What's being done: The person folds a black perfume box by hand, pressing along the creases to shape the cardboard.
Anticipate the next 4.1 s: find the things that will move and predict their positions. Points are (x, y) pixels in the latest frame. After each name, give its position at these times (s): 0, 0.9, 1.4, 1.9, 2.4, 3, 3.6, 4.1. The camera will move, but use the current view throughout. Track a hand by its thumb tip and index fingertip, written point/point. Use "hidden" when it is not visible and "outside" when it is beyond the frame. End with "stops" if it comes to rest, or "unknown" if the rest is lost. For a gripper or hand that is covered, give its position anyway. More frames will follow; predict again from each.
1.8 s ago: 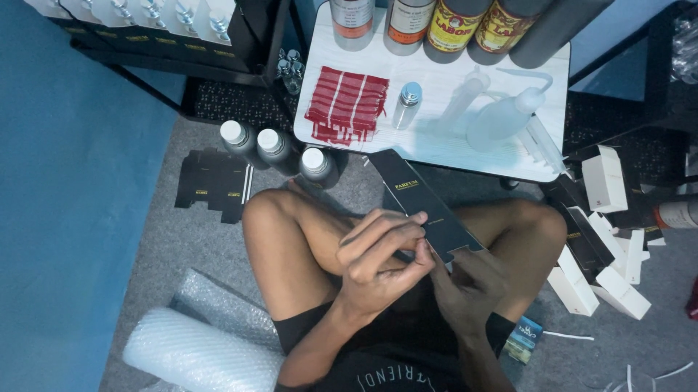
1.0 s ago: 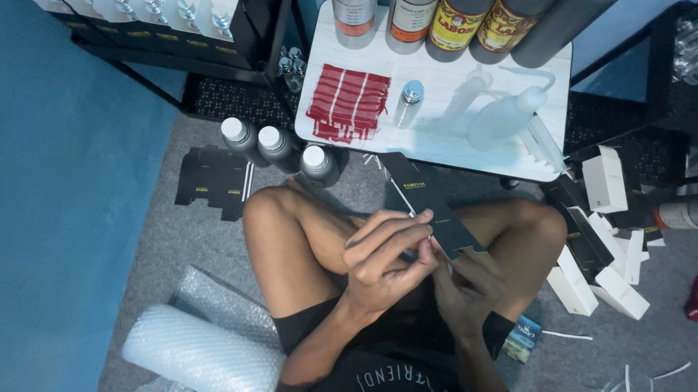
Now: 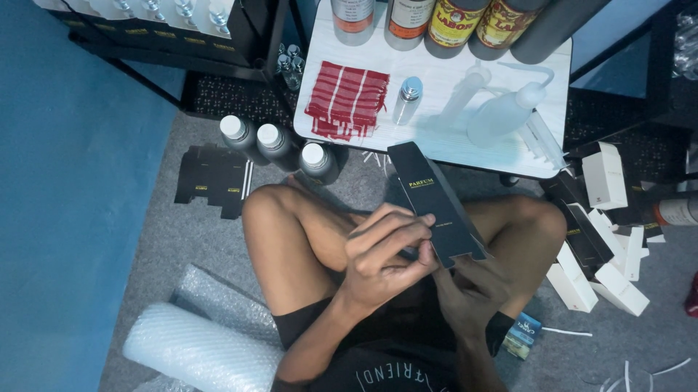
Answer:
black cardboard perfume box: (434, 205) (455, 220) (444, 218) (420, 248) (412, 243) (411, 235) stops
left hand: (428, 231)/(431, 234) (416, 233)/(429, 221) (419, 228)/(426, 228) (415, 240)/(416, 237) (412, 240)/(401, 247) (415, 247)/(407, 247) (417, 246)/(408, 246) (412, 248)/(404, 246)
right hand: (426, 254)/(431, 267) (486, 219)/(497, 218) (423, 241)/(448, 226) (430, 244)/(432, 244) (415, 236)/(413, 238) (408, 246)/(414, 238) (410, 245)/(418, 241) (414, 254)/(416, 242)

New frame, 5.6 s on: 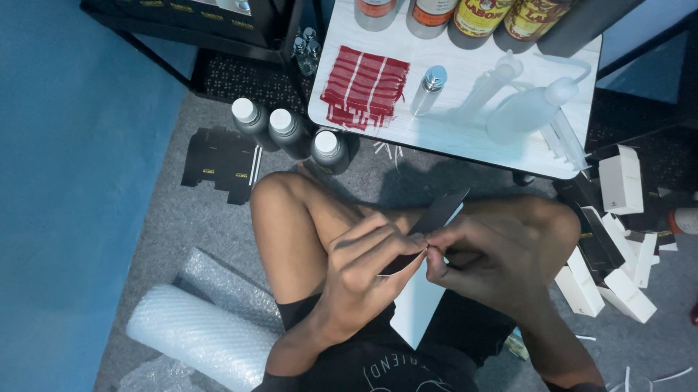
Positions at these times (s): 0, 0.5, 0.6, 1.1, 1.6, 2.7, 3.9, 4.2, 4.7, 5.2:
black cardboard perfume box: (426, 234) (426, 237) (425, 237) (422, 232) (421, 232) (418, 229) (412, 234) (417, 231) stops
left hand: (431, 242)/(421, 249) (433, 245)/(421, 249) (429, 241)/(419, 246) (421, 237)/(410, 240) (423, 237)/(414, 242) (418, 234)/(410, 242) (412, 226)/(417, 232) (424, 236)/(426, 240) (432, 242)/(417, 239) (427, 241)/(418, 242)
right hand: (426, 246)/(432, 246) (430, 251)/(430, 247) (429, 252)/(427, 243) (430, 254)/(429, 244) (431, 257)/(428, 242) (428, 251)/(426, 238) (416, 236)/(421, 234) (422, 252)/(429, 242) (432, 249)/(428, 233) (437, 250)/(428, 233)

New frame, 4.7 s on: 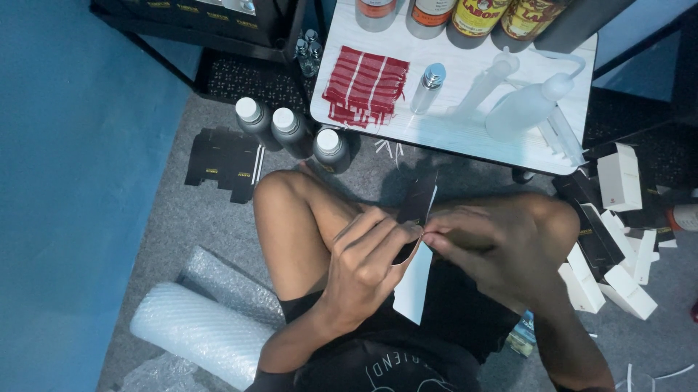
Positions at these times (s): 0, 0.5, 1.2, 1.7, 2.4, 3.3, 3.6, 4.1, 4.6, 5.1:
left hand: (429, 238)/(415, 235) (424, 237)/(416, 238) (413, 227)/(416, 227) (412, 222)/(415, 224) (423, 228)/(424, 236) (406, 225)/(417, 225) (406, 225)/(416, 227) (427, 235)/(422, 239) (424, 237)/(427, 243) (424, 245)/(425, 247)
right hand: (430, 246)/(426, 230) (435, 247)/(426, 230) (422, 239)/(417, 225) (411, 227)/(415, 223) (421, 242)/(428, 236) (419, 232)/(427, 230) (411, 230)/(418, 232) (427, 247)/(428, 236) (425, 251)/(431, 243) (423, 247)/(431, 248)

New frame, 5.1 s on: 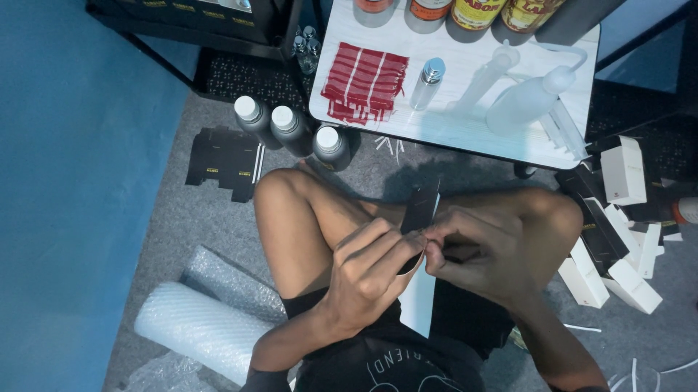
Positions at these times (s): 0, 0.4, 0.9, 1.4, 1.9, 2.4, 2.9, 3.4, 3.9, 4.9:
left hand: (420, 242)/(421, 243) (425, 241)/(425, 245) (424, 241)/(425, 245) (433, 240)/(419, 245) (423, 233)/(414, 241) (418, 227)/(418, 232) (422, 229)/(424, 233) (427, 232)/(430, 237) (428, 232)/(420, 237) (414, 225)/(419, 237)
right hand: (420, 243)/(427, 245) (422, 242)/(432, 248) (422, 239)/(434, 246) (434, 243)/(431, 241) (433, 245)/(430, 236) (423, 238)/(418, 224) (424, 230)/(428, 232) (431, 238)/(428, 221) (435, 239)/(434, 235) (420, 239)/(439, 243)

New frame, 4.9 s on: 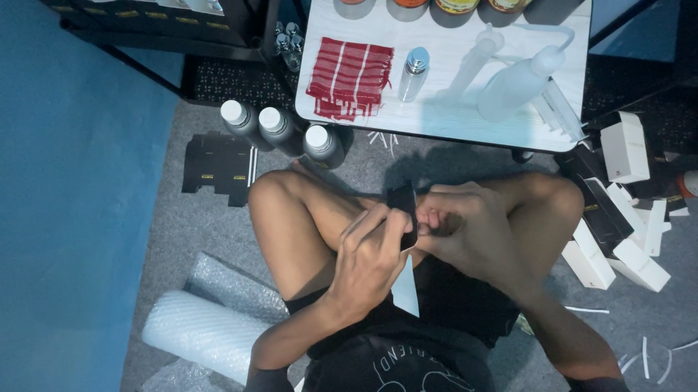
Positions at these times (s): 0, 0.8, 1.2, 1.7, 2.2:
left hand: (400, 218)/(404, 230) (413, 219)/(403, 243) (410, 219)/(404, 241) (413, 223)/(405, 247) (415, 228)/(406, 243)
right hand: (409, 232)/(427, 236) (422, 239)/(419, 231) (414, 230)/(417, 231) (417, 239)/(424, 240) (424, 239)/(422, 239)

